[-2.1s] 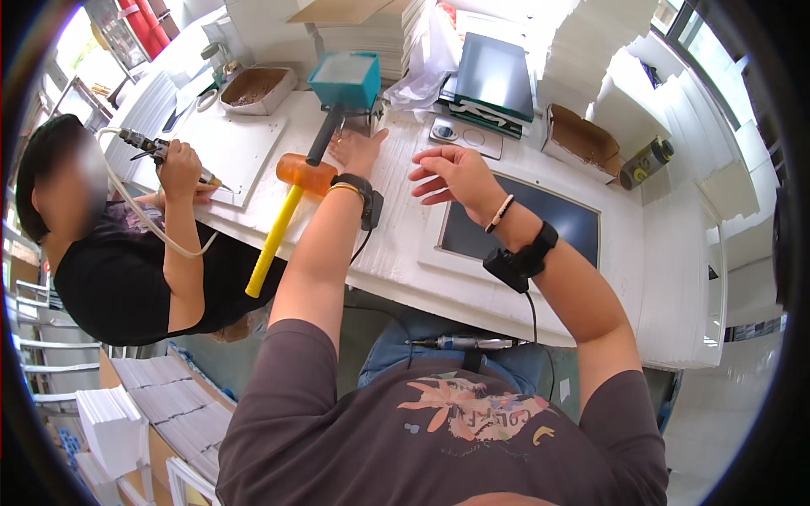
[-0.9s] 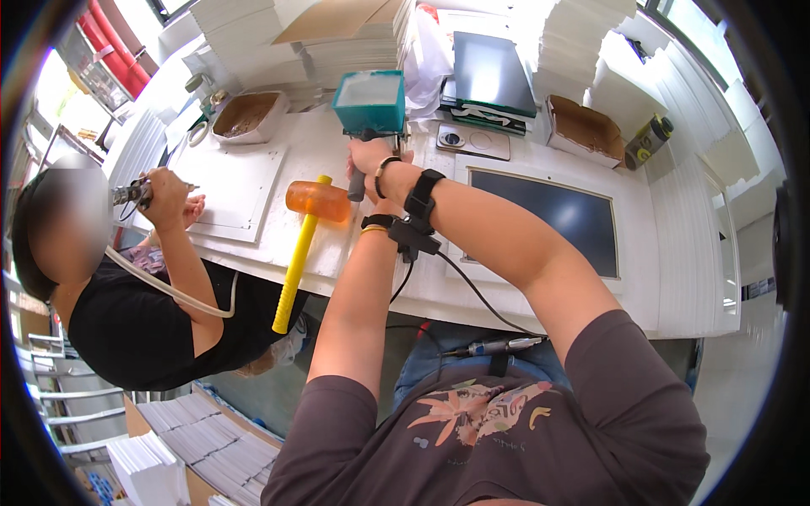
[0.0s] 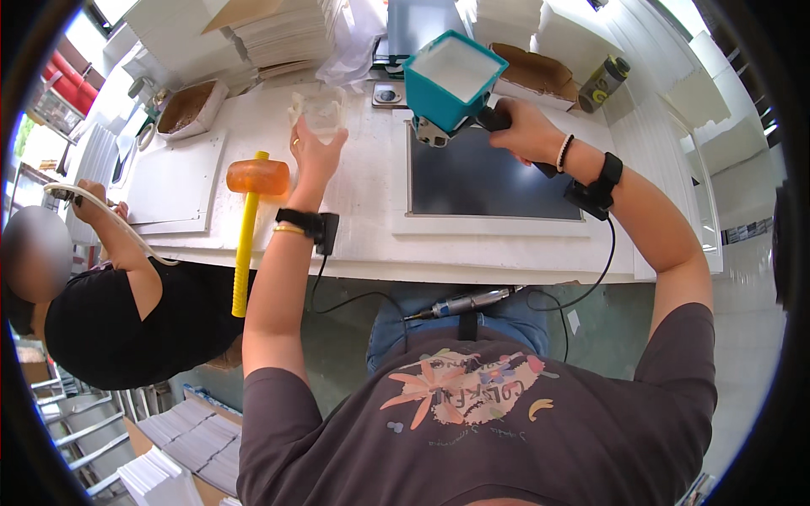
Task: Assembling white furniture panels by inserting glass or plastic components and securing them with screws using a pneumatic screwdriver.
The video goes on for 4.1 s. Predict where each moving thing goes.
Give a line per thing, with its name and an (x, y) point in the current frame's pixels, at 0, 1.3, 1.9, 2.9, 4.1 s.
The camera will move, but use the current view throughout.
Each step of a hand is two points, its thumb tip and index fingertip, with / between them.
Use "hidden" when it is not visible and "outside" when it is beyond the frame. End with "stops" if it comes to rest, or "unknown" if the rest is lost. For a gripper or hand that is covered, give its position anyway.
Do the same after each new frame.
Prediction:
teal glue roller with black handle: (456, 89) (575, 137) (481, 138) (555, 169) (577, 158)
left hand: (345, 133)/(300, 117) (411, 196)/(392, 159) (406, 188)/(384, 154) (394, 189)/(384, 156) (410, 197)/(403, 173)
right hand: (495, 138)/(503, 134) (603, 154)/(600, 156) (532, 151)/(527, 150) (596, 186)/(591, 185) (603, 211)/(606, 204)

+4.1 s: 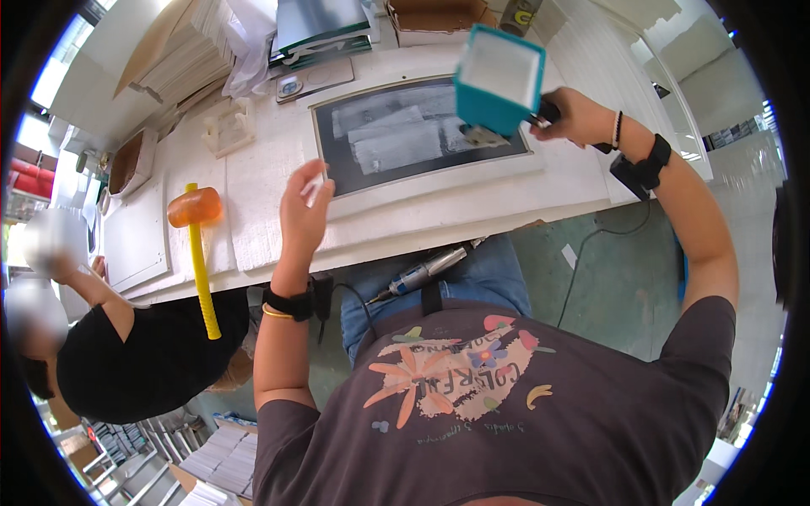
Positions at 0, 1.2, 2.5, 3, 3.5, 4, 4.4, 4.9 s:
teal glue roller with black handle: (500, 86) (181, 91) (193, 110) stops
white backing board: hidden (148, 43) (152, 38) (109, 39) (106, 34) (370, 99) (442, 123) (421, 124)
left hand: (324, 182)/(312, 160) (176, 165)/(189, 157) (142, 92)/(122, 83) (124, 32)/(117, 47) (69, 65)/(75, 80) (218, 109)/(239, 114) (294, 134)/(301, 134) (309, 148)/(305, 125)
right hand: (543, 136)/(546, 127) (175, 143)/(185, 146) (337, 203)/(318, 204) (422, 225)/(408, 231) (423, 224)/(409, 229) (545, 85)/(512, 84) (558, 117)/(554, 102) (525, 108)/(521, 94)

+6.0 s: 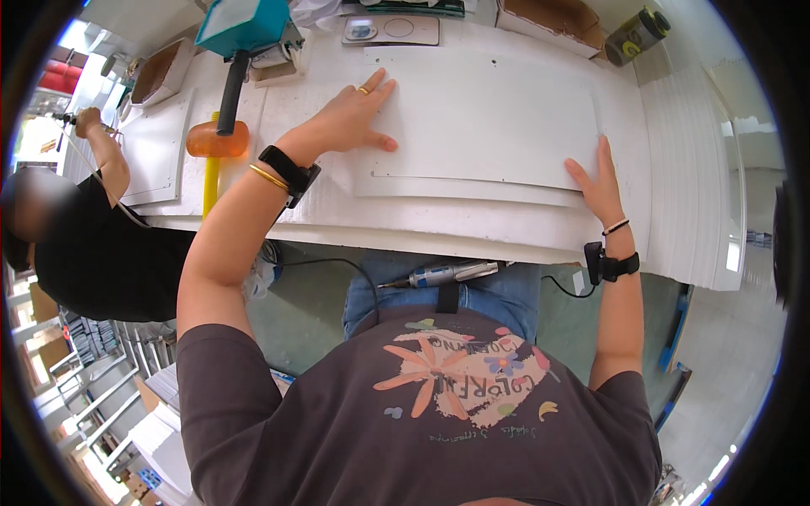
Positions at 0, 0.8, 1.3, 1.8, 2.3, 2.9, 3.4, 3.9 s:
silver and blue pneumatic screwdriver: (445, 273) (445, 273) (462, 269) (461, 276) (607, 289) (604, 254) (598, 251) (597, 269)
left hand: (389, 145)/(390, 82) (383, 150)/(385, 84) (432, 291)/(439, 270) (441, 297)/(439, 271) (578, 318)/(585, 279) (534, 6)/outside (536, 18)/(535, 9) (557, 28)/(558, 31)
right hand: (571, 162)/(602, 138) (557, 188)/(586, 144) (567, 156)/(587, 137) (544, 300)/(535, 296) (601, 320)/(607, 270) (595, 279)/(594, 265) (591, 268)/(587, 263) (584, 270)/(587, 256)

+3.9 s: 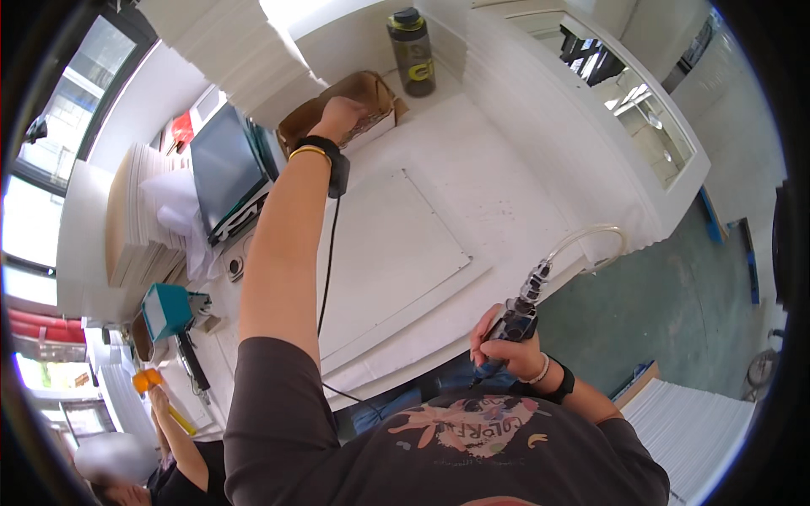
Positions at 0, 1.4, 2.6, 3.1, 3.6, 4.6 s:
silver and blue pneumatic screwdriver: (513, 326) (526, 298) (289, 388) (287, 380) (240, 317) (243, 302)
left hand: (364, 112)/(368, 111) (339, 116)/(345, 122) (296, 356)/(309, 365) (295, 359)/(313, 366) (262, 347)/(277, 338) (310, 337)/(278, 299)
right hand: (486, 348)/(485, 332) (498, 320)/(498, 300) (272, 412)/(245, 383) (264, 396)/(243, 371) (221, 336)/(219, 334) (222, 320)/(220, 315)

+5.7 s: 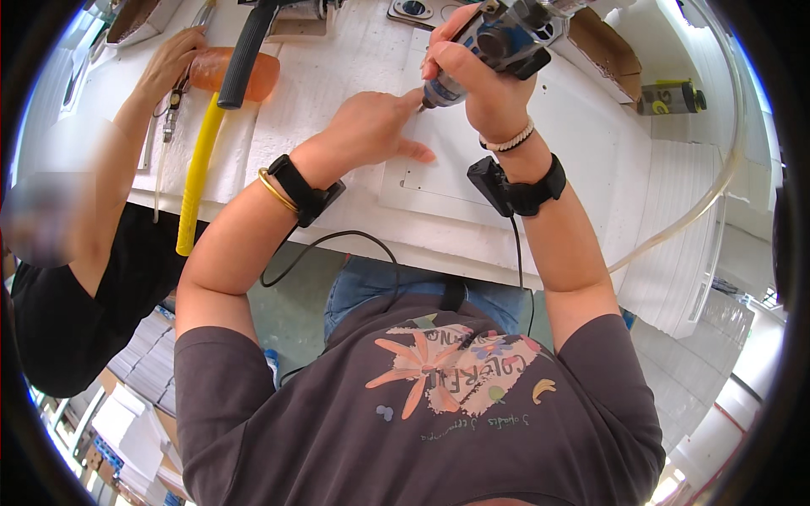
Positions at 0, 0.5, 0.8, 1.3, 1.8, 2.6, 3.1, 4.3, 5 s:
silver and blue pneumatic screwdriver: (487, 51) (526, 55) (639, 259) (632, 328) (650, 327) (674, 325) (628, 310) stops
left hand: (426, 157)/(415, 106) (425, 153)/(416, 90) (434, 125)/(418, 82) (581, 382)/(654, 275) unknown
right hand: (439, 51)/(441, 48) (476, 56)/(475, 30) (628, 258)/(643, 221) (620, 334)/(636, 307) (621, 324)/(632, 294) (628, 312)/(640, 287) (625, 315)/(635, 288) (639, 328)/(651, 307) (636, 323)/(648, 299)

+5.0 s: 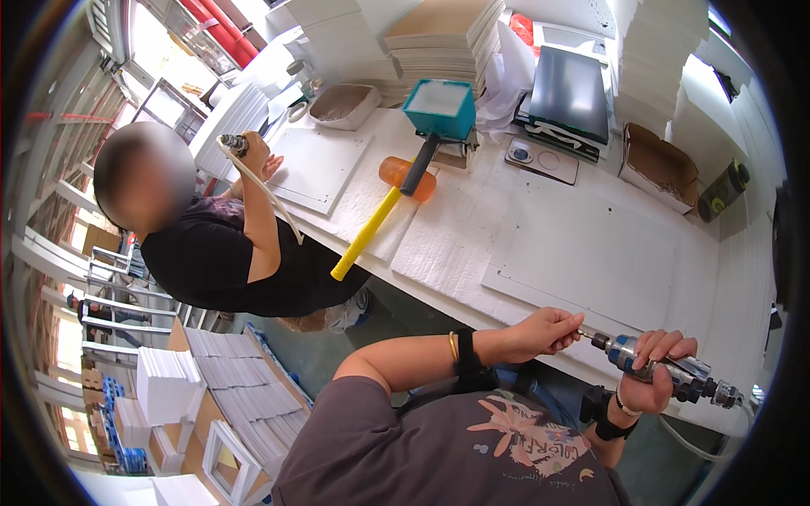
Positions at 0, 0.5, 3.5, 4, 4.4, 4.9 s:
silver and blue pneumatic screwdriver: (656, 367) (654, 366) (718, 271) (713, 264) (717, 282) (689, 331)
left hand: (582, 314)/(575, 339) (585, 317)/(574, 340) (646, 305)/(655, 243) (646, 308)/(657, 244) (655, 290)/(657, 256) (563, 283)/(539, 250)
right hand: (660, 371)/(674, 350) (662, 369)/(675, 350) (704, 259)/(706, 254) (698, 253)/(700, 251) (703, 273)/(710, 264) (680, 335)/(695, 318)

